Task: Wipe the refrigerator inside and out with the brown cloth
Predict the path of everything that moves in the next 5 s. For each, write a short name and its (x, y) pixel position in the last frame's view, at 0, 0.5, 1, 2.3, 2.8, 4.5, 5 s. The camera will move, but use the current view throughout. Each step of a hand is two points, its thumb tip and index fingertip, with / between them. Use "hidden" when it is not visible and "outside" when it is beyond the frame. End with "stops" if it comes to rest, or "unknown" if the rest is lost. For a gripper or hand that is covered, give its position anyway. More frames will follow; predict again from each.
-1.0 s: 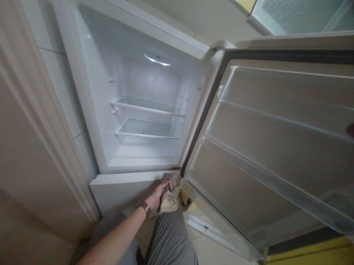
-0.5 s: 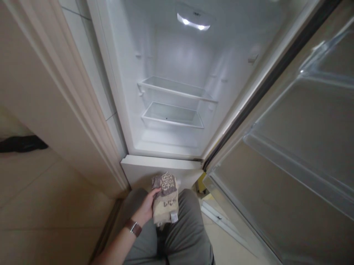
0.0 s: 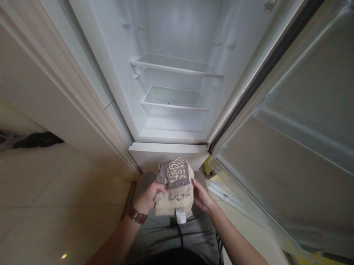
brown patterned cloth: (175, 188) (187, 194) (190, 198) (193, 142) (182, 132) (189, 111) (187, 120)
left hand: (165, 189)/(169, 185) (177, 187)/(172, 171) (181, 185)/(188, 178) (154, 129)/(155, 126) (160, 131)/(160, 125) stops
right hand: (192, 178)/(183, 177) (192, 197)/(190, 190) (192, 195)/(193, 186) (195, 138)/(199, 135) (176, 138)/(175, 134) (181, 116)/(182, 110) (178, 123)/(180, 118)

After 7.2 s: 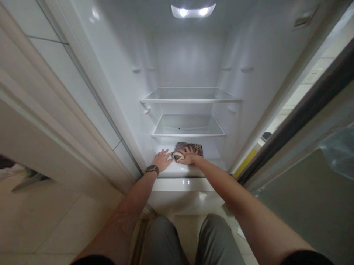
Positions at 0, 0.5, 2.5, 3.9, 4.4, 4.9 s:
brown patterned cloth: hidden (186, 157) (188, 153) (190, 145) (191, 147) (192, 149)

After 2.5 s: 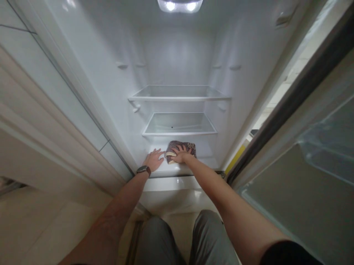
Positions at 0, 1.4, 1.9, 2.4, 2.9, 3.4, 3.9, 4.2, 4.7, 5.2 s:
brown patterned cloth: (181, 152) (183, 144) (184, 146) (186, 148) (187, 150) (187, 149) (186, 149) (186, 150) (185, 151) (184, 153)
right hand: (169, 157)/(171, 148) (172, 147)/(176, 139) unknown

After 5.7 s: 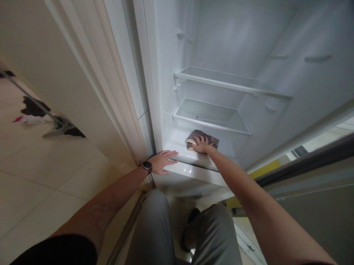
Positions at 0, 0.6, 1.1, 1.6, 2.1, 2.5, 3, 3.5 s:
brown patterned cloth: (201, 141) (198, 143) (194, 134) (192, 129) (189, 124) (186, 132) (186, 136) (186, 141)
right hand: (190, 143)/(194, 136) (184, 146)/(189, 139) (181, 135)/(187, 129) unknown

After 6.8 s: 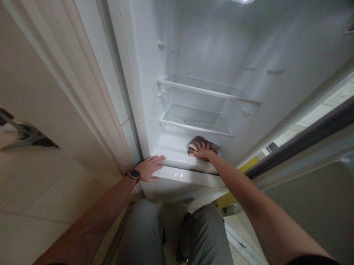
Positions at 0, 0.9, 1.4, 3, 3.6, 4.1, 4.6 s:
brown patterned cloth: (203, 147) (199, 153) (198, 152) (196, 141) (195, 138) (193, 135) (189, 145)
right hand: (190, 151)/(195, 142) (185, 160)/(191, 147) (184, 157)/(190, 146) (183, 140)/(189, 134) unknown

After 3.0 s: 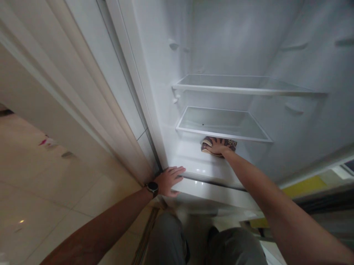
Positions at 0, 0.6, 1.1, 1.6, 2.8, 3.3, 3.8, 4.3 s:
brown patterned cloth: (218, 146) (216, 142) (215, 139) (211, 152) hidden hidden hidden (191, 148)

